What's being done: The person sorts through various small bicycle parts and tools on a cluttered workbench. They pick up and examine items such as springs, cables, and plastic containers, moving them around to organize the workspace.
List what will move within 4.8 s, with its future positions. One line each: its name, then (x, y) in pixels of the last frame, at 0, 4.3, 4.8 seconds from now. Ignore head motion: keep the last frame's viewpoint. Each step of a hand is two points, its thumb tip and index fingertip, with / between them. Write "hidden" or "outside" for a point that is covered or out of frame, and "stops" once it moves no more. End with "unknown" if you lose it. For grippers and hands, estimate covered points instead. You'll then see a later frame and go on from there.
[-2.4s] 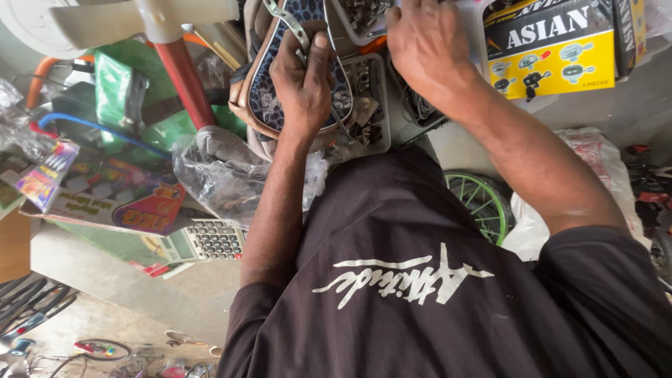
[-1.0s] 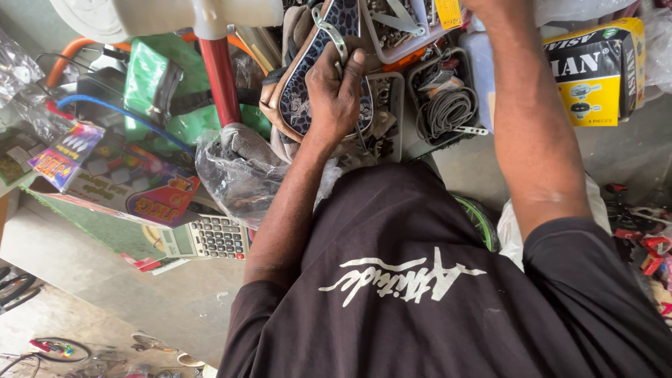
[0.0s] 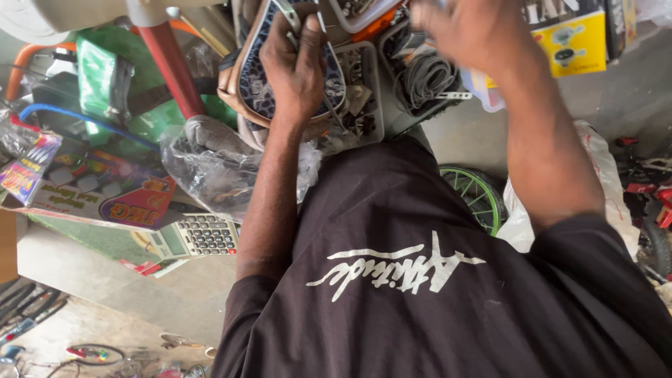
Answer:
metal rod with perforated bracket: (298, 40) hidden (327, 81)
blue patterned KITS racket cover: (268, 68) (244, 48) (266, 47)
left hand: (310, 20)/(314, 14) (313, 11)/(304, 8) (336, 12)/(324, 35)

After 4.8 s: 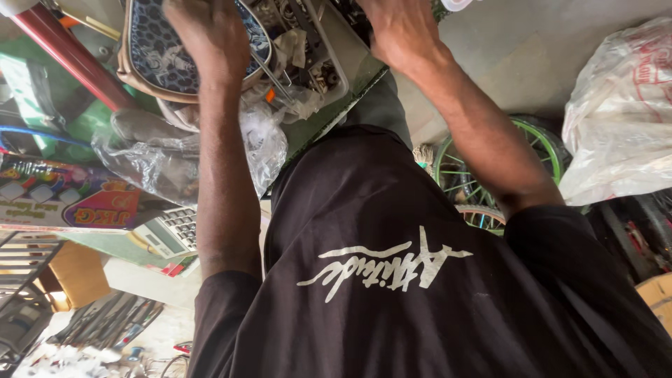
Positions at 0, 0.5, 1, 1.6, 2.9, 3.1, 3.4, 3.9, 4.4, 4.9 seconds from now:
metal rod with perforated bracket: (252, 58) (297, 51) (285, 63) (292, 62) (289, 56) stops
blue patterned KITS racket cover: (178, 42) (177, 59) stops
left hand: outside/(228, 6) (309, 9)/(304, 27) (293, 5)/(292, 34) (298, 7)/(297, 33) (301, 3)/(303, 14) (318, 5)/(301, 13) (319, 4)/(299, 16) (314, 4)/(296, 15) (314, 6)/(296, 25) (313, 5)/(296, 21)
right hand: (382, 17)/outside (392, 37)/(397, 23) (376, 35)/(359, 11) (415, 78)/(441, 53) (359, 50)/(364, 7) (357, 43)/outside (374, 50)/(365, 15) (384, 49)/(381, 30) (375, 53)/(371, 36) (372, 58)/(375, 54)

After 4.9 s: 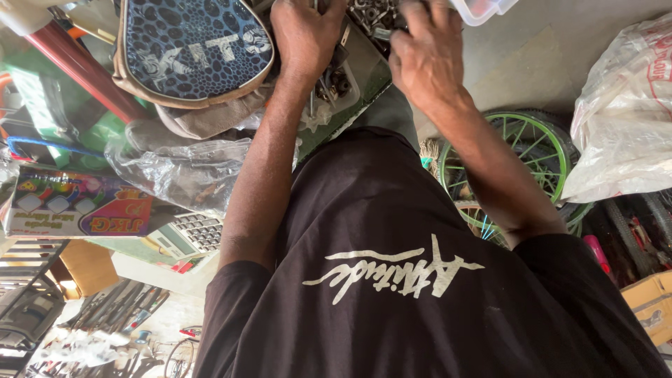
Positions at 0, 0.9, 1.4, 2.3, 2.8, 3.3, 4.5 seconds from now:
left hand: outside/(322, 6) outside/(324, 11) outside/(324, 7) outside outside outside/(324, 0) outside
right hand: (401, 49)/(404, 45) (419, 56)/(416, 49) (405, 42)/(398, 23) (394, 17)/outside (397, 68)/(392, 52) (389, 33)/(382, 7) (413, 74)/(419, 28)

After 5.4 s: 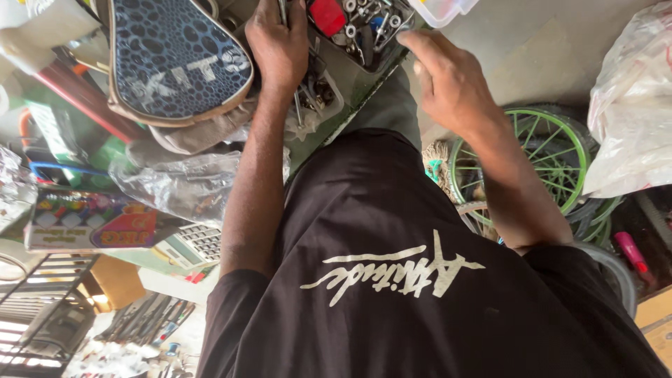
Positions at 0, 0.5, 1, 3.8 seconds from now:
metal rod with perforated bracket: (288, 44) (291, 52) (298, 59) (207, 101)
left hand: (298, 3)/(287, 5) (294, 4)/(283, 20) (300, 15)/(302, 31) (224, 104)/(218, 114)
right hand: (416, 63)/(401, 31) (404, 30)/outside (389, 81)/(374, 77) (272, 76)/(226, 30)

